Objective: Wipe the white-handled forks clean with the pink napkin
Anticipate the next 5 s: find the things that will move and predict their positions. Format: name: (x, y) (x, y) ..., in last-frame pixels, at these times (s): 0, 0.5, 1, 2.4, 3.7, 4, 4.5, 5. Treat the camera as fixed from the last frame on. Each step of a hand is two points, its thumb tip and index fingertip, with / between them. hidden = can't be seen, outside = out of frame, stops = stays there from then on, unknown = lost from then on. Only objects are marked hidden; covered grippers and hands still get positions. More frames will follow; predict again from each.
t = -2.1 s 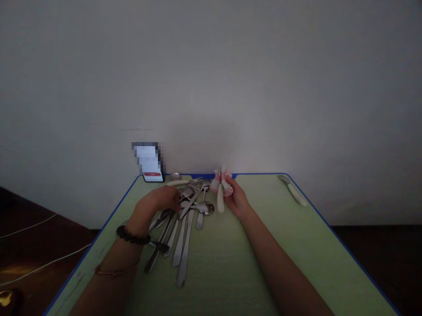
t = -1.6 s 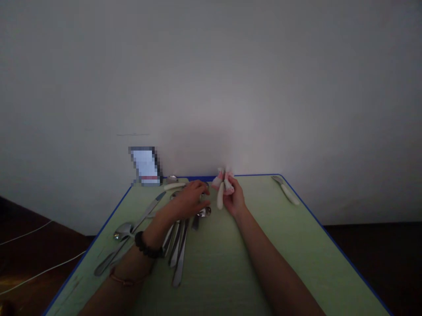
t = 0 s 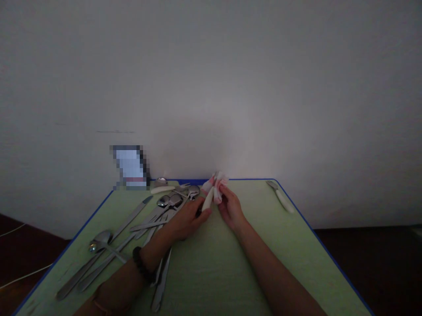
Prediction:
white-handled fork: (210, 196) (214, 197) (213, 198) (209, 204) (210, 205) (209, 205) (215, 206) (214, 206)
pink napkin: (216, 187) (220, 188) (218, 189) (214, 193) (215, 194) (215, 195) (221, 193) (220, 192)
left hand: (210, 210)/(209, 211) (208, 210)/(206, 214) (211, 210)/(208, 214) (211, 213)/(207, 217) (211, 215)/(208, 219) (210, 214)/(206, 220) (211, 220)/(208, 221) (211, 220)/(207, 222)
right hand: (219, 185)/(218, 185) (226, 183)/(223, 179) (222, 184)/(218, 182) (213, 191)/(210, 190) (214, 191)/(211, 190) (212, 193)/(211, 191) (223, 184)/(222, 183) (221, 186)/(218, 185)

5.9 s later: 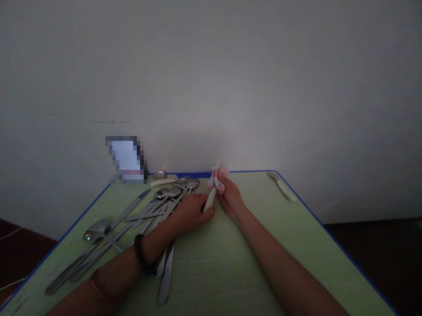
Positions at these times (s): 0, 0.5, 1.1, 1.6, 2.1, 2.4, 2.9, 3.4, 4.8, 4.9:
left hand: (212, 206)/(208, 210) (212, 206)/(207, 210) (213, 205)/(207, 210) (211, 205)/(207, 208) (207, 193)/(207, 191) (207, 193)/(209, 190) (207, 197)/(205, 206) (206, 195)/(203, 207) stops
right hand: (219, 172)/(215, 173) (217, 174)/(213, 174) (215, 175)/(212, 176) (222, 169)/(218, 170) (226, 168)/(221, 169) (219, 172)/(216, 173) (228, 168)/(221, 168) (226, 167)/(216, 171) (220, 170)/(215, 169) (219, 171)/(213, 171)

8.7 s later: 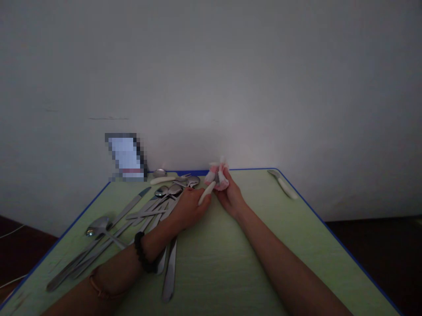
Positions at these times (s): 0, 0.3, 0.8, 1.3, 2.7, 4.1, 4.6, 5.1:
right hand: (224, 165)/(216, 166) (223, 166)/(215, 167) (218, 171)/(210, 172) (221, 167)/(212, 169) (219, 168)/(214, 169) (218, 168)/(214, 168) (217, 167)/(214, 167) (225, 165)/(225, 162)

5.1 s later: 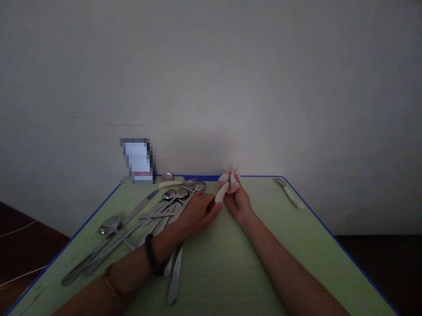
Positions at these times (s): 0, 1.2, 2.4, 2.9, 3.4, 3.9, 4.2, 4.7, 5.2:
white-handled fork: (225, 188) (224, 183) (219, 180) (222, 181) (222, 180) (222, 180) (224, 180) (224, 178) (222, 176)
pink napkin: (229, 181) (225, 183) (219, 182) (224, 180) (222, 181) (223, 181) (223, 180) (222, 179) (220, 181)
left hand: (220, 202)/(214, 211) (221, 201)/(220, 207) (218, 198)/(213, 210) (219, 199)/(214, 208) (220, 198)/(217, 206) (220, 199)/(217, 207) (214, 193)/(216, 208) (218, 195)/(217, 204) (221, 196)/(213, 204)
right hand: (232, 172)/(231, 169) (220, 179)/(217, 183) (216, 186)/(212, 185) (221, 180)/(217, 182) stops

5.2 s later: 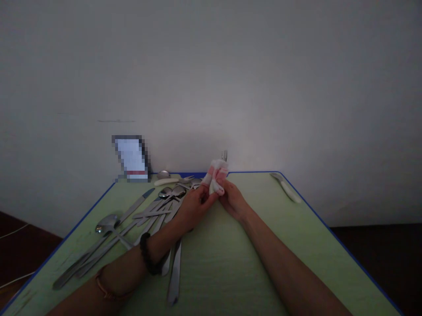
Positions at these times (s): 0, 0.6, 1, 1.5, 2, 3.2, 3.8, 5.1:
white-handled fork: (219, 172) (218, 173) (215, 173) (217, 176) (220, 188) (216, 193) (210, 183) (211, 184)
pink napkin: (216, 176) (217, 178) (214, 178) (216, 179) (223, 175) hidden (227, 169) (216, 170)
left hand: (218, 192)/(209, 200) (217, 193)/(210, 205) (218, 194)/(209, 209) (219, 195)/(210, 209) (217, 203)/(208, 211) (216, 204)/(209, 210) (210, 192)/(205, 203) (212, 193)/(209, 200)
right hand: (218, 179)/(214, 181) (217, 180)/(214, 181) (216, 183)/(210, 182) (218, 180)/(213, 183) (222, 174)/(222, 170) unknown

